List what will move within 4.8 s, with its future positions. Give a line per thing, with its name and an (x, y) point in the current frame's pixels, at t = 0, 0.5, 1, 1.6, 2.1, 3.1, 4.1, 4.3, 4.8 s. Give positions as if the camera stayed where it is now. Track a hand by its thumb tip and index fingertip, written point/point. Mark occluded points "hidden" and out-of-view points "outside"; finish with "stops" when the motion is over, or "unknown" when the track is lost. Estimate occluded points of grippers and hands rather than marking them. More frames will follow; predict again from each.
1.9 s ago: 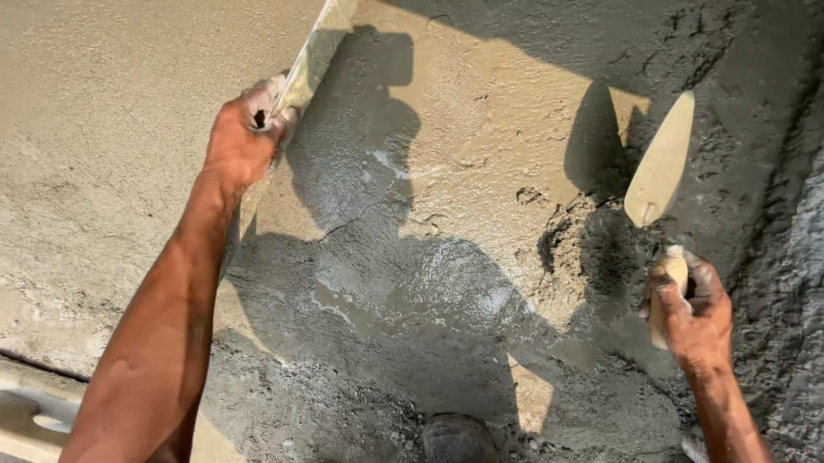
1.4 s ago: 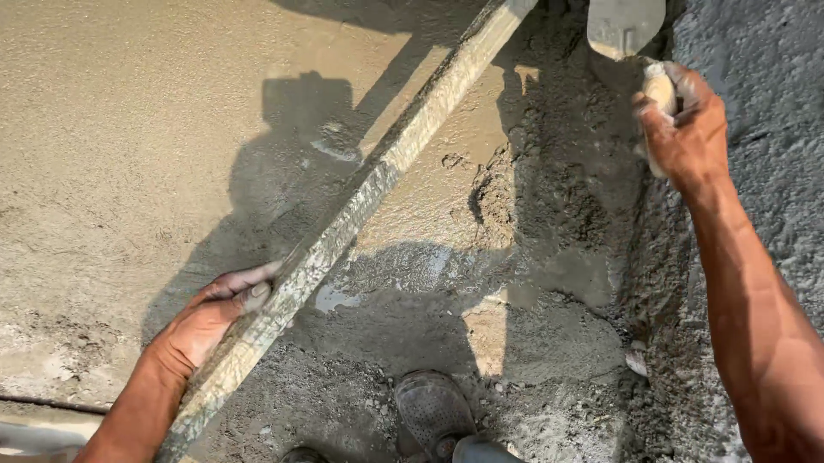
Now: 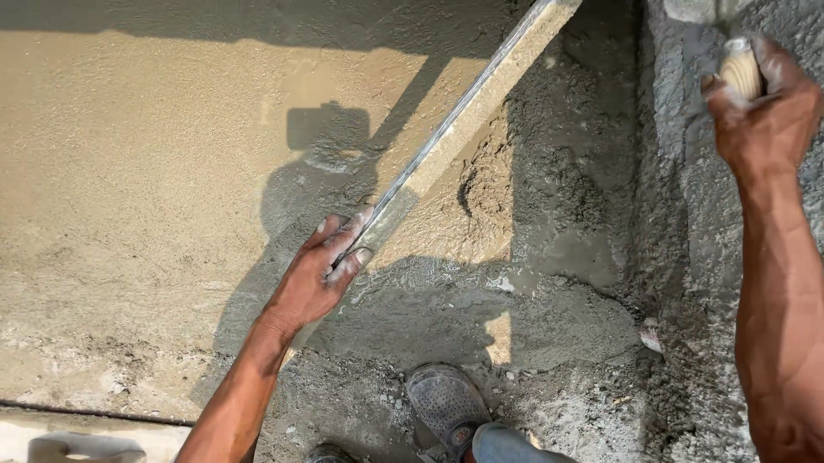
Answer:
long metal screed bar: (399, 203) (412, 185) (418, 206) (347, 179) (222, 124) (227, 133) (322, 144) (360, 155) (289, 163)
wooden-handled pointed trowel: (721, 19) (618, 79) (621, 163) (574, 189) (581, 206) hidden (540, 224) stops
left hand: (368, 259)/(366, 217) (408, 207)/(413, 163) (422, 191)/(425, 165) (354, 195)/(349, 159) (230, 156)/(222, 136) (231, 179)/(210, 148) (303, 225)/(288, 199) (336, 234)/(325, 205) (282, 240)/(267, 211)
right hand: (723, 78)/(732, 52) (632, 148)/(648, 123) (611, 241)/(628, 214) (566, 251)/(573, 248) (571, 254)/(593, 259) (248, 70)/(228, 74) (359, 78)/(337, 88) (401, 86)/(377, 97) (315, 84)/(296, 94)

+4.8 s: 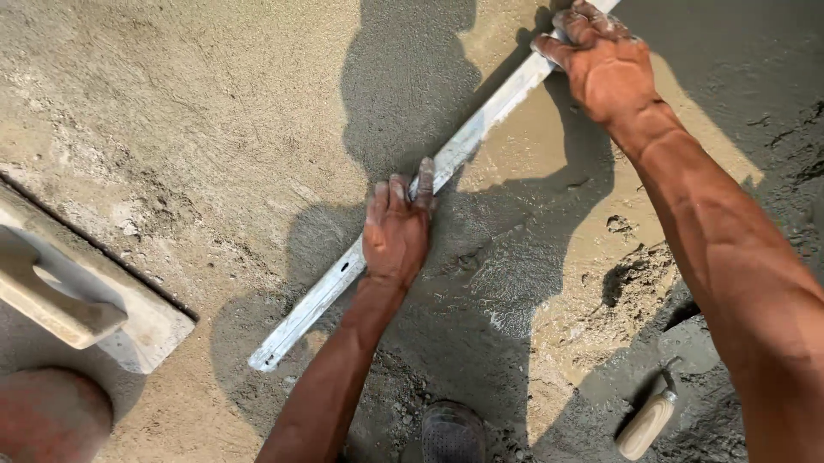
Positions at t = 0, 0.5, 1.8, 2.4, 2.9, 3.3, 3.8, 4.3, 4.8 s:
long metal screed bar: (483, 122) (460, 98) (555, 154) (538, 131) (626, 213) (649, 220) (557, 178) (619, 228) (597, 214)
left hand: (415, 198)/(425, 160) (414, 184)/(408, 142) (487, 249)/(488, 210) (458, 232)/(467, 192) (543, 281)/(557, 245) (553, 292)/(572, 255) (486, 264)/(497, 226) (553, 304)/(564, 267) (520, 287)/(533, 250)

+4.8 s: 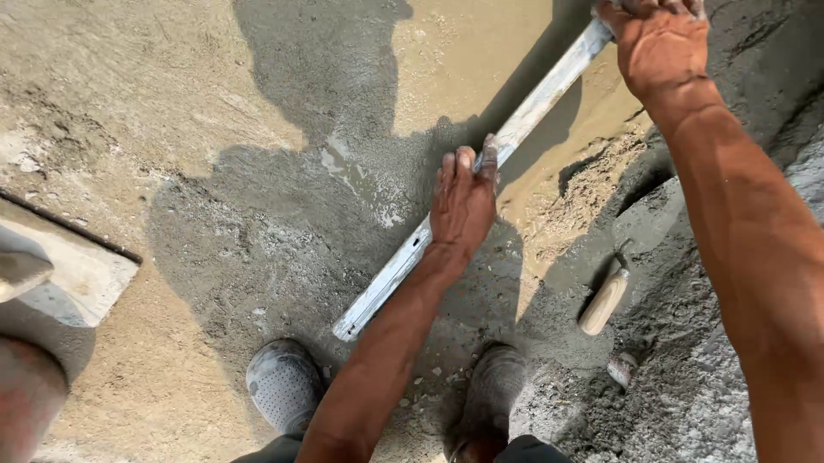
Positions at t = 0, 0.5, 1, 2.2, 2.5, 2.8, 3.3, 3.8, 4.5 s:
long metal screed bar: (547, 93) (563, 126) (646, 154) (635, 161) (672, 158) (515, 55) outside (379, 7) (512, 43)
wooden-handled pointed trowel: (627, 248) (627, 248) (627, 248) (627, 248) (627, 248) (627, 248) (635, 228) (619, 258) (607, 285)
left hand: (479, 175)/(488, 134) (516, 209)/(510, 169) (547, 227)/(560, 193) (546, 230)/(563, 196) (558, 219)/(575, 187) (450, 120)/(457, 77) (361, 52)/(362, 15) (359, 49)/(349, 10) (462, 280)/(488, 258)
right hand: (638, 25)/(626, 17) (621, 54)/(617, 46) (673, 114)/(652, 96) (681, 118)/(653, 104) (722, 109)/(703, 88) (715, 152)/(736, 134) (613, 274)/(619, 269) (589, 299)/(592, 292) (581, 306)/(573, 300)

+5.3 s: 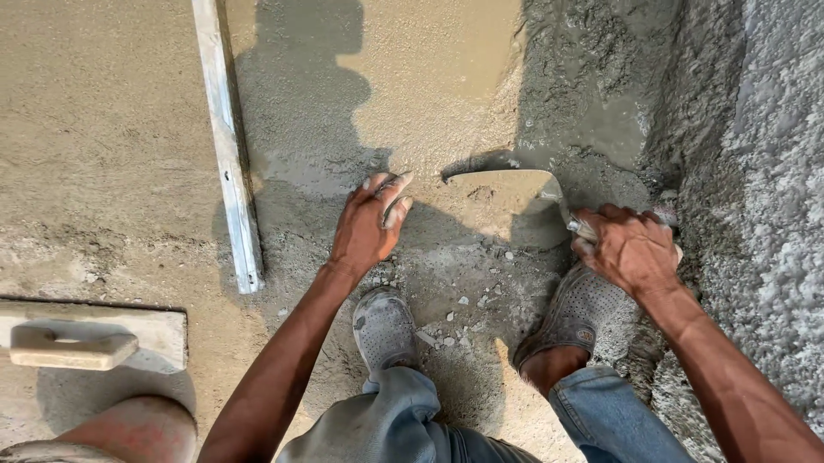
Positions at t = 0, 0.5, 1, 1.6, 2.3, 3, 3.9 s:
wooden-handled pointed trowel: (521, 199) (509, 223) (498, 83) (586, 141) (594, 163) (472, 211) (544, 184)
left hand: (404, 205)/(406, 175) (407, 215)/(408, 186) (442, 323)/(457, 292) (443, 318)/(455, 288) (444, 322)/(453, 294) stops
right hand: (573, 246)/(576, 219) (568, 244)/(557, 226) (502, 141)/(504, 142) (586, 172)/(565, 172) (584, 211)/(590, 216) (511, 258)/(515, 246) (571, 223)/(571, 224)

